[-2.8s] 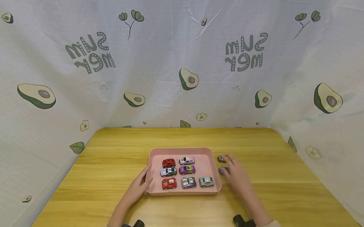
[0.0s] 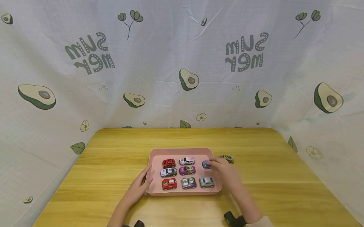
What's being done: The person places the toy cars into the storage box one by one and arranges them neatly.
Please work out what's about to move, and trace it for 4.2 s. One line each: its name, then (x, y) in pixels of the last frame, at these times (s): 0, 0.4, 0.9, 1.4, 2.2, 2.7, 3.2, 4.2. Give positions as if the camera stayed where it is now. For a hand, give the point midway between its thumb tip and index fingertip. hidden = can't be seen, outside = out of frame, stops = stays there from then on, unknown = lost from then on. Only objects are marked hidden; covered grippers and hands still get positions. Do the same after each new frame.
blue toy car: (209, 165) (205, 167) (203, 168) stops
right hand: (215, 167) (212, 169) (208, 170) (207, 171) (209, 168) (219, 158) (227, 157) (231, 161)

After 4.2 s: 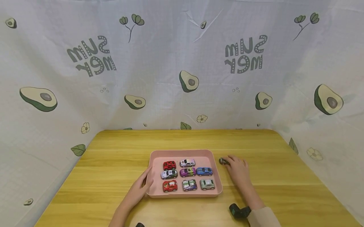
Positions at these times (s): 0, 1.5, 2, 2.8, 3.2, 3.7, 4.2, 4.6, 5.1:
green camouflage toy car: (225, 161) (218, 156) (206, 158) (201, 161) stops
right hand: (232, 162) (225, 157) (214, 160) (208, 162) (208, 163) (208, 160) (208, 159) (212, 158) (225, 157)

